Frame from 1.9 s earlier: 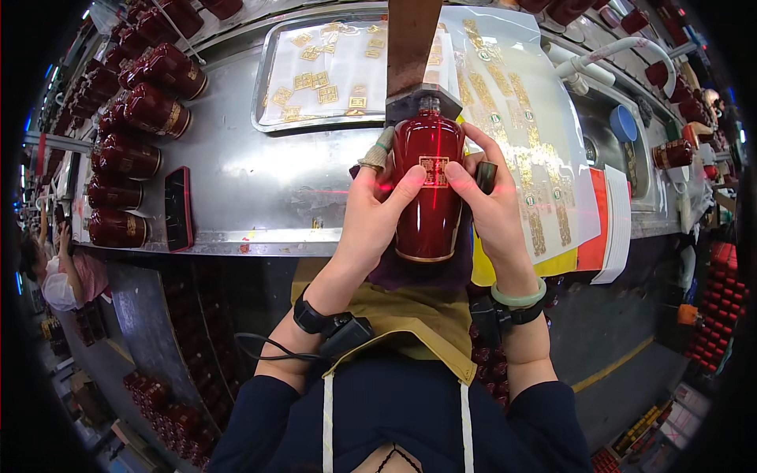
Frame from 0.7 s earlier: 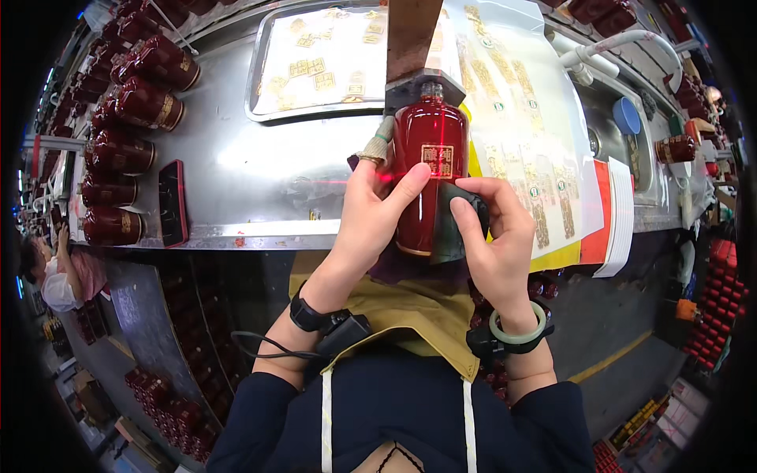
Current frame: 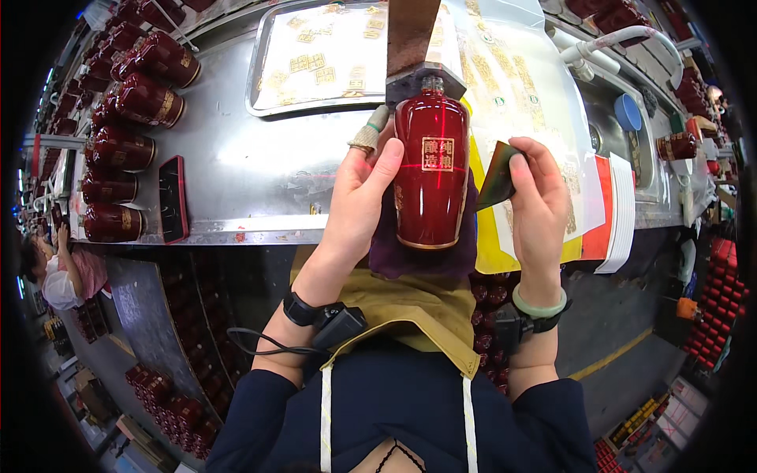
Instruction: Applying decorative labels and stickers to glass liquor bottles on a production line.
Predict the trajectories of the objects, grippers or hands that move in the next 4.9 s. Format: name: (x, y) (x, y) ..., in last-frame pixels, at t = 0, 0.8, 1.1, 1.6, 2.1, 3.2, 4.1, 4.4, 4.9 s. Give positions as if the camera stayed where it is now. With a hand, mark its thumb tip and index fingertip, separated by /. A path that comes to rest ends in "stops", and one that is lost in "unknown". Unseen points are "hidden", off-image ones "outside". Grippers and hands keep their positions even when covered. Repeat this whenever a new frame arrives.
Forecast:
dark green squeegee card: (498, 175) (487, 167) (487, 168) (456, 213) (456, 214) (487, 157) (491, 152) (468, 111) (427, 107)
left hand: (403, 144)/(386, 111) (423, 153)/(401, 115) (422, 154)/(401, 115) (428, 159)/(405, 122) (425, 160)/(407, 131) (425, 153)/(395, 112) (440, 165)/(405, 118) (440, 161)/(400, 116) (437, 256)/(380, 149)
right hand: (507, 158)/(500, 143) (447, 155)/(461, 152) (450, 155)/(461, 152) (459, 194)/(461, 176) (458, 195)/(462, 179) (446, 149)/(465, 144) (486, 138)/(484, 104) (481, 119)/(455, 65) (445, 133)/(435, 118)

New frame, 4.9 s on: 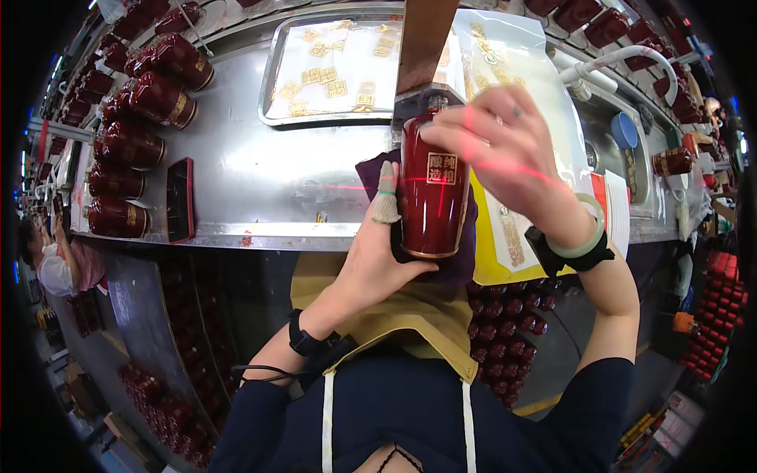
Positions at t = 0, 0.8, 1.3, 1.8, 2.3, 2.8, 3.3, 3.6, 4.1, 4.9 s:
red glass bottle with square gold emblem: (434, 182) (436, 183) (437, 182) (437, 182) (440, 179) (443, 187) (214, 72) (214, 44) stops
red glass bottle: hidden hidden hidden hidden hidden (103, 30) (103, 30) (103, 30) (103, 30) outside
dark green squeegee card: (435, 125) (439, 134) (434, 178) (441, 176) (448, 175) (528, 237) (556, 215) (548, 239) (534, 208) (528, 211)
left hand: (438, 267)/(388, 162) (426, 243)/(381, 166) (423, 248)/(392, 175) (425, 247)/(397, 178) (428, 250)/(397, 171) (451, 161)/(437, 146) (246, 55)/(213, 56) (239, 27)/(206, 41) outside outside
right hand: (451, 149)/(442, 136) (467, 162)/(448, 146) (461, 193)/(443, 190) (430, 229)/(412, 213) (464, 178)/(457, 158) (514, 239)/(530, 227) (566, 217)/(577, 204) (544, 235)/(559, 229) (544, 207)/(553, 194) (496, 207)/(511, 205)

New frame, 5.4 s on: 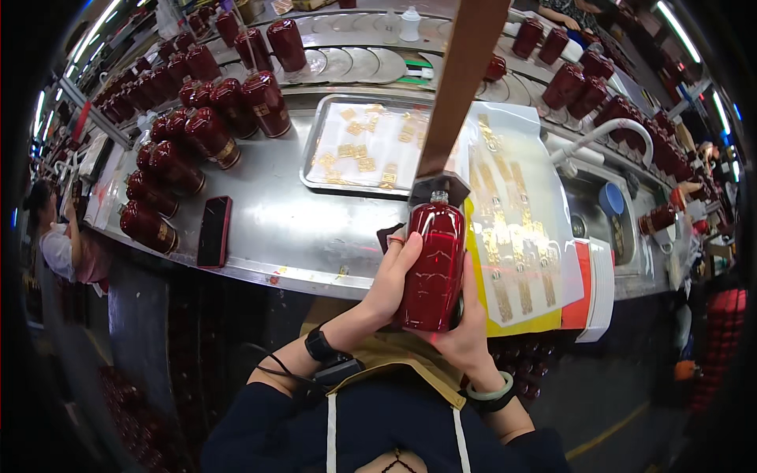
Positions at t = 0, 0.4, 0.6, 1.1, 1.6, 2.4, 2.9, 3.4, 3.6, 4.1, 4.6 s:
red glass bottle: (433, 263) (445, 251) (443, 246) (445, 241) (444, 244) (444, 244) (441, 246) (441, 241) stops
dark green squeegee card: (458, 312) (462, 291) (461, 292) (462, 295) (498, 267) (497, 248) (479, 216) (484, 220) (485, 223) (485, 223) (494, 233)
gold two-character logo decal: (389, 176) (389, 176) (389, 176) (391, 180) (407, 192) (442, 218) (440, 226) (447, 234) stops
left hand: (411, 233)/(437, 238) (413, 222)/(419, 213) (392, 202)/(381, 171) (382, 188)/(392, 170) (436, 245)/(444, 235) (450, 262)/(453, 242) (450, 246)/(428, 211) (451, 253)/(421, 208) (452, 258)/(423, 211) (452, 257)/(423, 210) (440, 239)/(414, 204)
right hand: (407, 323)/(470, 250) (422, 303)/(472, 236) (424, 300)/(471, 240) (425, 299)/(472, 241) (467, 271)/(484, 229) (475, 238)/(479, 211) (448, 212)/(458, 196) (449, 214)/(455, 202) (451, 219)/(455, 203) (450, 217)/(456, 203) (465, 223)/(468, 204)

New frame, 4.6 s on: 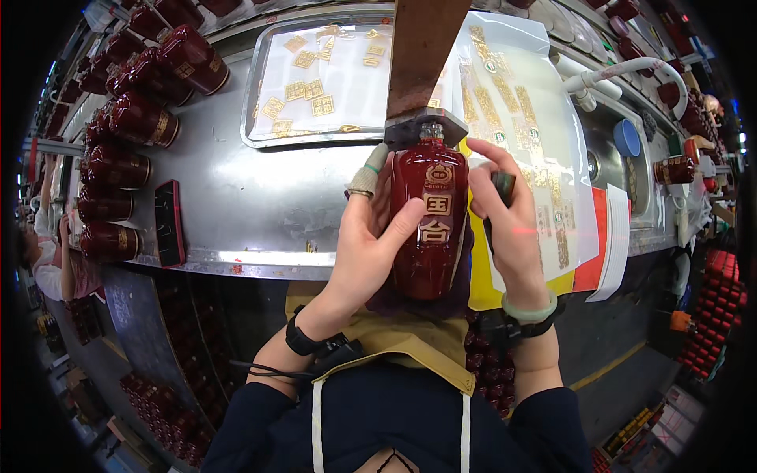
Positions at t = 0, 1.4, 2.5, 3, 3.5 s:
dark green squeegee card: (502, 192) (489, 207) (500, 186) (489, 181) (501, 225)
left hand: (426, 205)/(388, 150) (427, 198)/(399, 152) (444, 229)/(397, 158) (445, 222)/(396, 159) (421, 237)/(394, 162)
right hand: (460, 178)/(464, 148) (449, 197)/(468, 155) (505, 189)/(503, 152) (496, 187)/(492, 149) (476, 215)/(480, 186)

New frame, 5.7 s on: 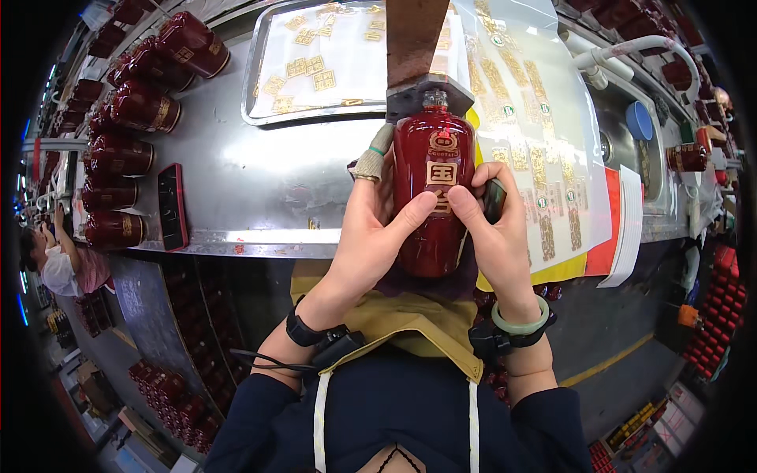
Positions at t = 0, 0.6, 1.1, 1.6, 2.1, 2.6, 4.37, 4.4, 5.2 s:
dark green squeegee card: (493, 200) (493, 199) (494, 199) (492, 200) (497, 200) (451, 160) (420, 98) (416, 107) (443, 210)
left hand: (434, 194)/(394, 130) (417, 186)/(394, 131) (422, 189)/(393, 130) (422, 189)/(394, 132) (442, 201)/(401, 135) (451, 226)/(403, 135) (348, 153)/(391, 92) (333, 158)/(378, 88) (386, 258)/(404, 141)
right hand: (450, 191)/(471, 186) (439, 197)/(470, 187) (440, 195)/(468, 183) (435, 198)/(468, 184) (447, 198)/(471, 180) (478, 188)/(465, 169) (469, 135)/(460, 111) (470, 130)/(460, 110) (476, 219)/(456, 225)

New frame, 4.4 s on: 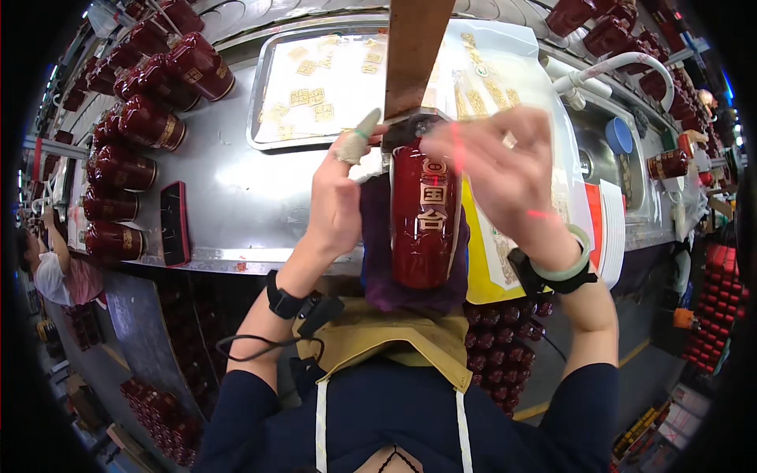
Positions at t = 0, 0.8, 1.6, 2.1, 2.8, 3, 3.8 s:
dark green squeegee card: (414, 136) (436, 227) hidden hidden (535, 282) (534, 289) (493, 236)
gold band decal with green seal: (524, 125) (524, 125) (542, 112) (571, 117) (456, 297) (448, 308) (428, 240)
left hand: (344, 178)/(380, 119) (389, 265)/(402, 166) (368, 273)/(366, 170) (333, 236)/(351, 175) (292, 258)/(437, 184) (372, 251)/(446, 221) (392, 230)/(383, 197)
right hand: (460, 156)/(452, 138) (467, 235)/(449, 240) (543, 126)/(552, 112) (582, 132)/(586, 141) (477, 296)/(485, 291) (474, 309)/(487, 301) (459, 232)/(463, 234)

